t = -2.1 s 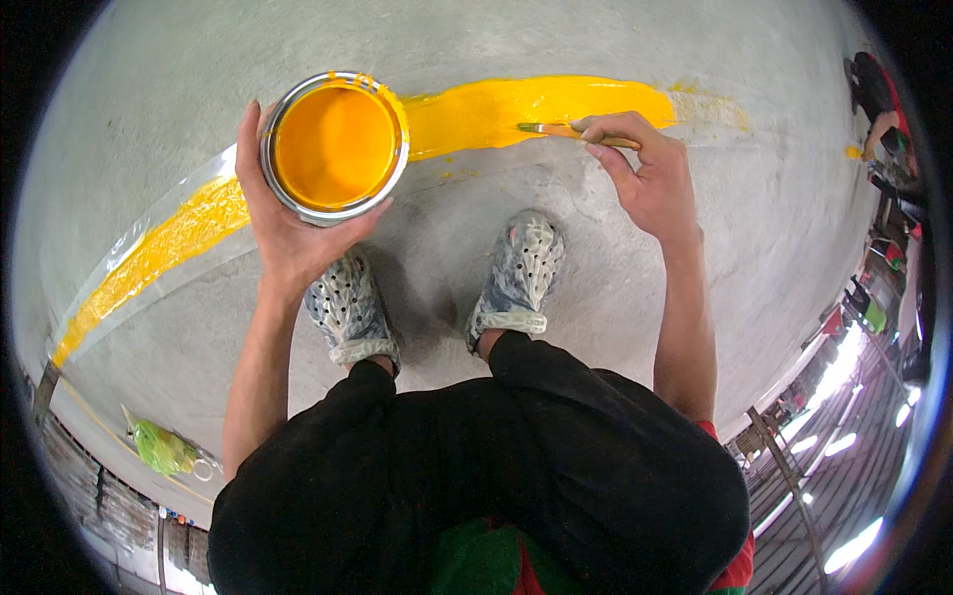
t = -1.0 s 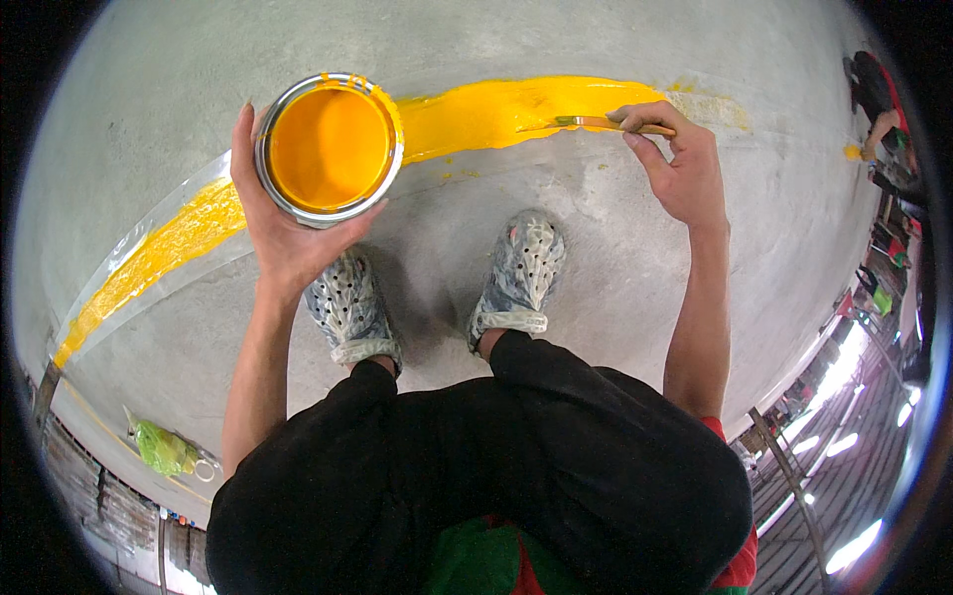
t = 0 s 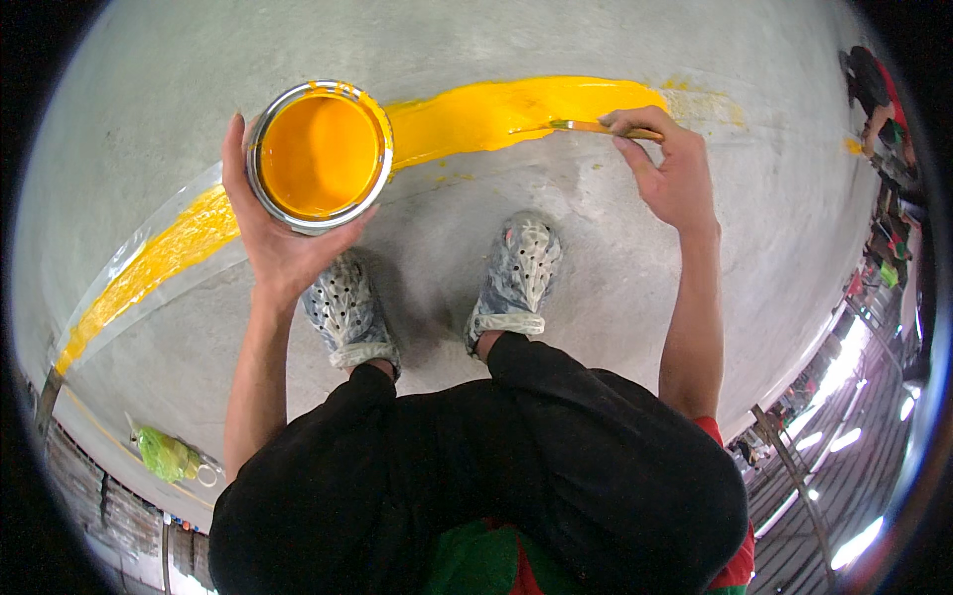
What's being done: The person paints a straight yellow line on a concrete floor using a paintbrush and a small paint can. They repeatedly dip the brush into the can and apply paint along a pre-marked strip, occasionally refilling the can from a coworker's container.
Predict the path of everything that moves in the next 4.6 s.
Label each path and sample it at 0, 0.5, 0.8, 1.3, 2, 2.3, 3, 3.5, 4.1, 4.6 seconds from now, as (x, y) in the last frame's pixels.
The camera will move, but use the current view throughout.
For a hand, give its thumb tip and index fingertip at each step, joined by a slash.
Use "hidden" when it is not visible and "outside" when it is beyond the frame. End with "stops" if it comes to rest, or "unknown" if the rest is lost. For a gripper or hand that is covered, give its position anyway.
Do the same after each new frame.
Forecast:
blue can of yellow paint: (319, 156) (316, 153) (310, 156) (298, 154) (304, 135) (299, 77) (530, 62) (639, 120) (601, 100) (613, 92)
wooden-handled paintbrush: (603, 128) (611, 121) (655, 116) (623, 122) (761, 153) (665, 113) (701, 114) (709, 129) (789, 137) (807, 166)
left hand: (369, 207)/(234, 121) (368, 206)/(232, 120) (363, 207)/(227, 122) (345, 208)/(209, 129) (340, 197)/(216, 87) (324, 139)/(208, 25) (550, 120)/outside (647, 175)/(608, 48) (608, 151)/(572, 27) (634, 145)/(574, 22)
right hand: (624, 140)/(620, 124) (623, 137)/(621, 119) (663, 124)/(667, 108) (641, 128)/(650, 118) (767, 163)/(773, 162) (679, 119)/(683, 111) (704, 113)/(707, 108) (720, 139)/(720, 133) (795, 144)/(797, 143) (807, 162)/(810, 165)

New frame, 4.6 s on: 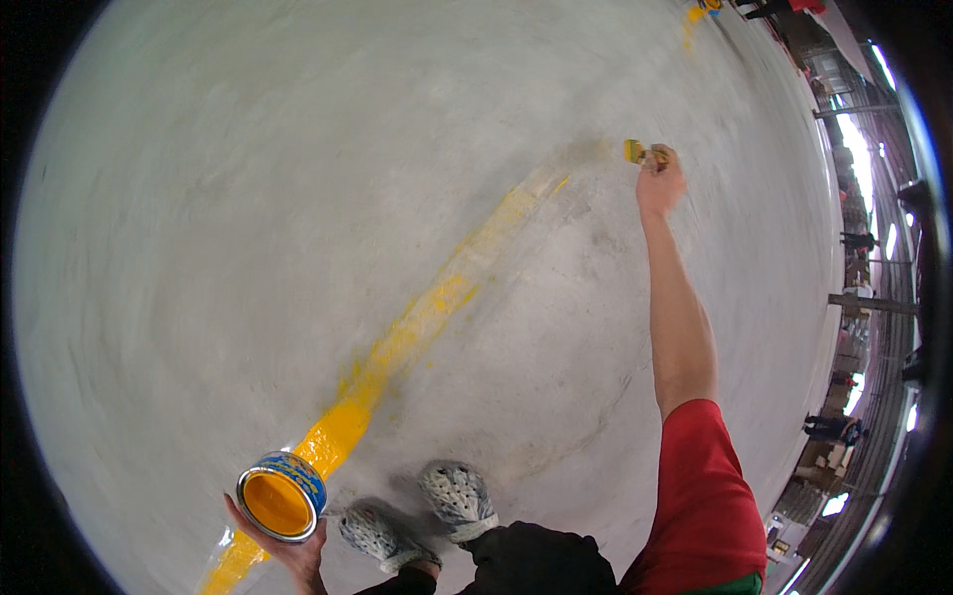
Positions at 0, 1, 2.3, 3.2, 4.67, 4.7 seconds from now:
blue can of yellow paint: (280, 497) (279, 493) (276, 496) (276, 496) (310, 510) (311, 512)
wooden-handled paintbrush: (646, 155) (597, 170) (638, 140) (580, 185) (349, 526) (341, 533)
left hand: (319, 516)/(224, 495) (316, 510)/(222, 492) (312, 513)/(221, 495) (312, 514)/(221, 495) (355, 527)/(260, 502) (358, 527)/(261, 503)
right hand: (642, 152)/(649, 149) (618, 170)/(620, 167) (645, 140)/(652, 134) (599, 185)/(601, 176) (393, 534)/(369, 513) (380, 544)/(355, 526)

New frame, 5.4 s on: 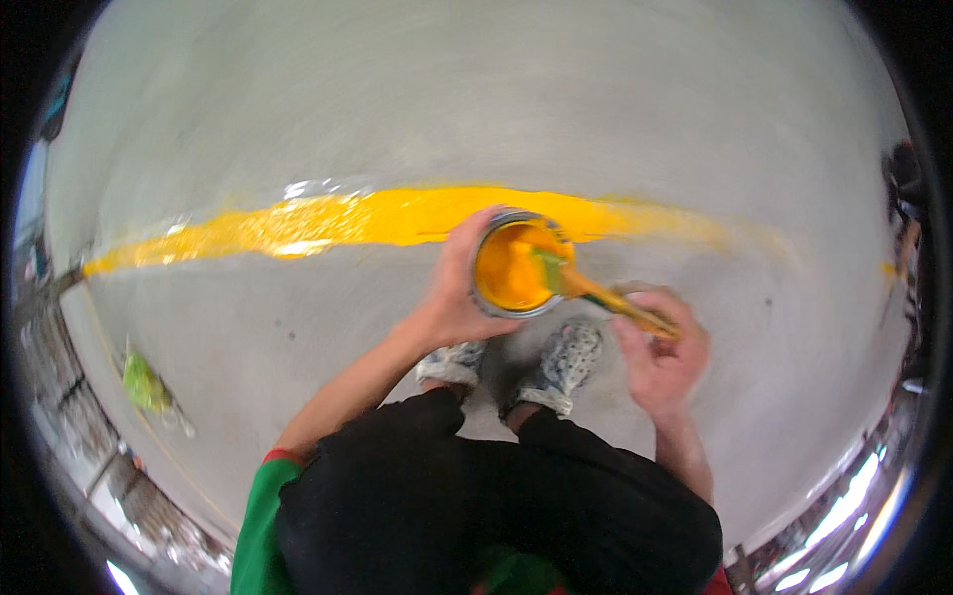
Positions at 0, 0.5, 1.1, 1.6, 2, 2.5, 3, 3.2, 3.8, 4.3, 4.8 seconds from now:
blue can of yellow paint: (521, 265) (536, 236) (564, 239) (569, 236) (555, 233) (532, 251) (564, 212) (568, 213) (525, 276) (466, 254) (462, 244)
wooden-handled paintbrush: (596, 293) (663, 303) (676, 312) (667, 295) (668, 300) (636, 309) (617, 278) (620, 283) (602, 303) (631, 243) (584, 242)
left hand: (519, 314)/(487, 211) (533, 286)/(534, 177) (550, 280)/(565, 172) (558, 272)/(571, 171) (575, 262)/(534, 166) (532, 311)/(504, 196) (541, 278)/(534, 179) (552, 284)/(538, 181) (523, 329)/(496, 228) (487, 303)/(413, 216) (492, 301)/(393, 204)
right hand: (614, 323)/(628, 300) (633, 326)/(657, 314) (653, 323)/(671, 315) (642, 314)/(664, 297) (645, 318)/(668, 299) (624, 327)/(640, 295) (597, 289)/(622, 267) (601, 297)/(624, 274) (621, 329)/(627, 310) (660, 256)/(665, 248) (598, 256)/(605, 244)

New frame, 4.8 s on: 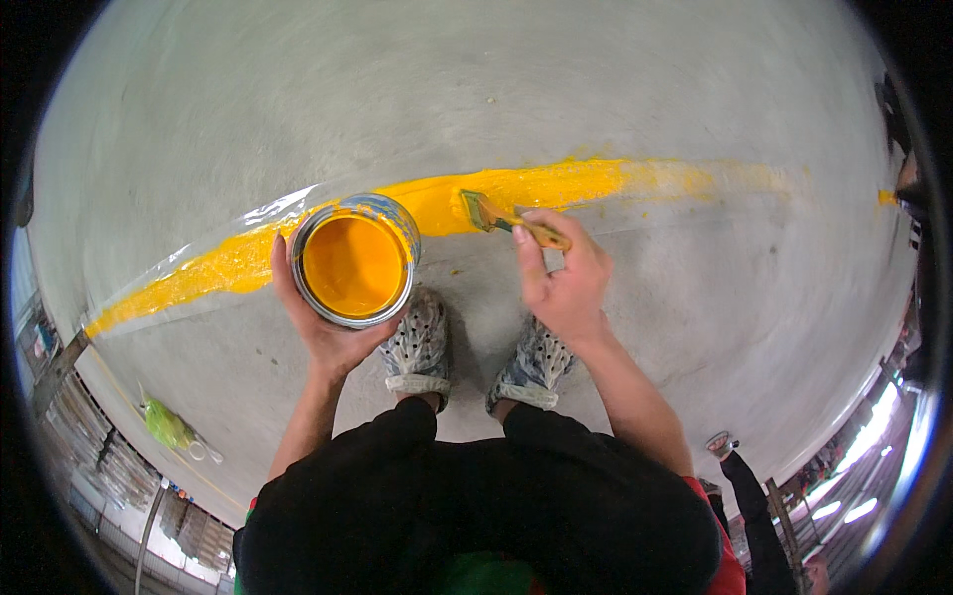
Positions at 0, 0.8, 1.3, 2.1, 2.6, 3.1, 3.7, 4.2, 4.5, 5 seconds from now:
blue can of yellow paint: (354, 262) (347, 267) (350, 263) (345, 258) (341, 256) (338, 251) (341, 249) (353, 252) (368, 259) (497, 277)
wooden-handled paintbrush: (509, 222) (653, 193) (634, 207) (670, 207) (729, 200) (723, 196) (697, 201) (665, 194) (702, 189) (623, 301)
left hand: (405, 315)/(272, 241) (396, 317)/(262, 250) (400, 314)/(263, 245) (394, 308)/(255, 242) (386, 301)/(252, 240) (384, 297)/(250, 233) (384, 292)/(259, 228) (385, 296)/(268, 229) (409, 319)/(288, 228) (511, 326)/(458, 225)
right hand: (529, 236)/(537, 220) (654, 204)/(663, 194) (641, 224)/(648, 212) (667, 223)/(677, 211) (731, 207)/(742, 200) (730, 206)/(739, 199) (699, 210)/(711, 201) (670, 206)/(679, 196) (698, 203)/(707, 194) (689, 328)/(697, 303)

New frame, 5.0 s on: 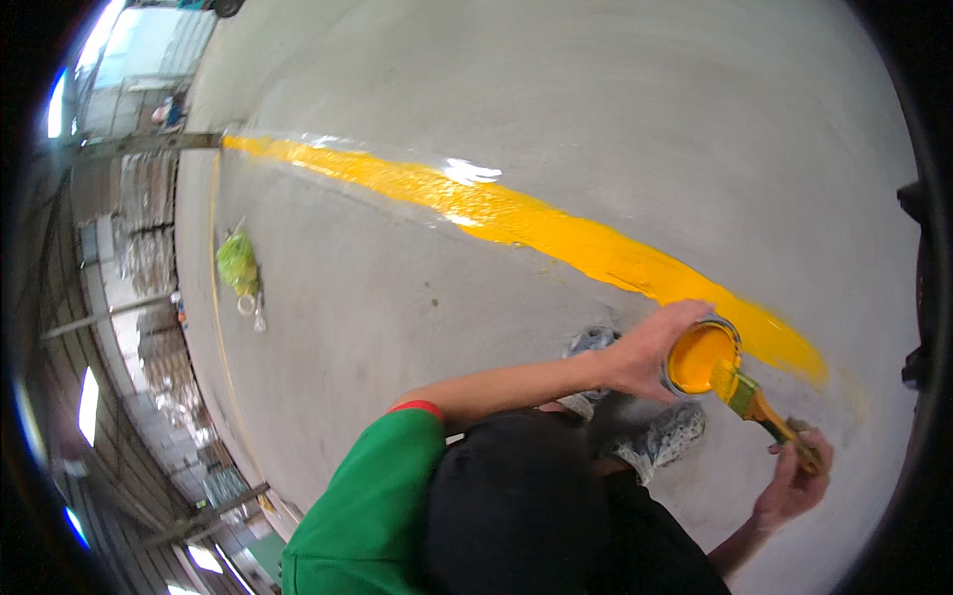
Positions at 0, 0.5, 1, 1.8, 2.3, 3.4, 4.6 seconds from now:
blue can of yellow paint: (701, 357) (706, 369) (761, 377) (754, 301) (775, 290) (751, 272) (783, 305)
wooden-handled paintbrush: (764, 415) (729, 394) (801, 426) (824, 388) (836, 401) (821, 400) (858, 419)
left hand: (677, 398)/(709, 307) (683, 405)/(721, 323) (727, 403)/(788, 333) (744, 353)/(735, 239) (769, 339)/(759, 224) (753, 318)/(722, 211) (766, 349)/(788, 245)
right hand: (790, 450)/(803, 435) (743, 417)/(753, 400) (828, 460)/(837, 445) (818, 398)/(827, 390) (834, 410)/(841, 404) (818, 406)/(826, 402) (854, 423)/(860, 420)

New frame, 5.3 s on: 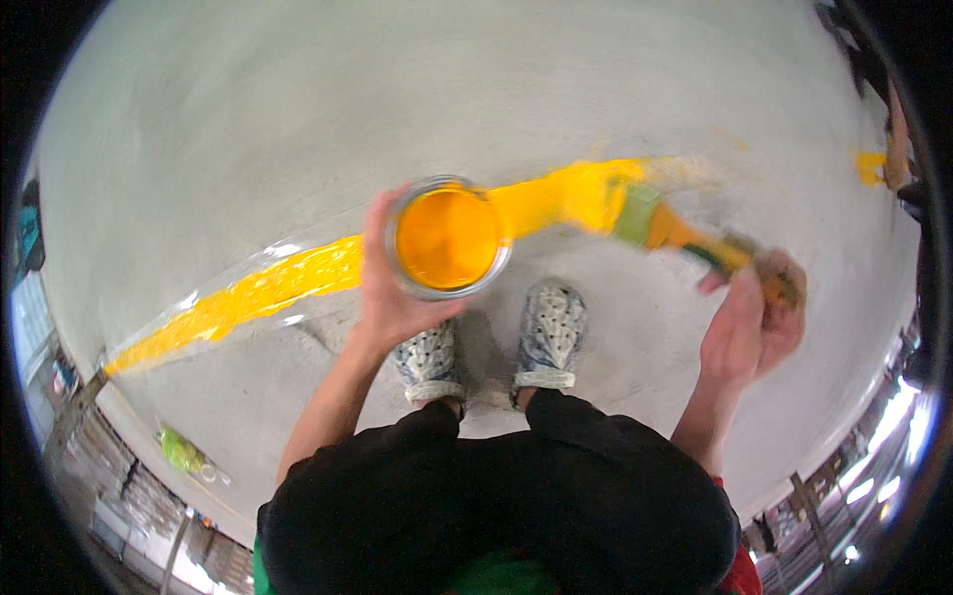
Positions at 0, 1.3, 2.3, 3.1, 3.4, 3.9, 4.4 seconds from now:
blue can of yellow paint: (448, 238) (433, 231) (374, 231) (355, 228) (335, 228) (353, 216) (358, 195)
wooden-handled paintbrush: (677, 234) (612, 209) (696, 201) (572, 212) (573, 223) (579, 247) (574, 247)
left hand: (470, 291)/(380, 192) (465, 281)/(370, 189) (415, 275)/(296, 208) (401, 270)/(268, 212) (378, 263)/(248, 215) (392, 256)/(274, 195) (396, 231)/(279, 175)
right hand: (738, 271)/(762, 246) (619, 232)/(623, 212) (699, 215)/(705, 203) (569, 241)/(569, 219) (575, 232)/(584, 219) (579, 261)/(599, 245) (569, 260)/(588, 247)

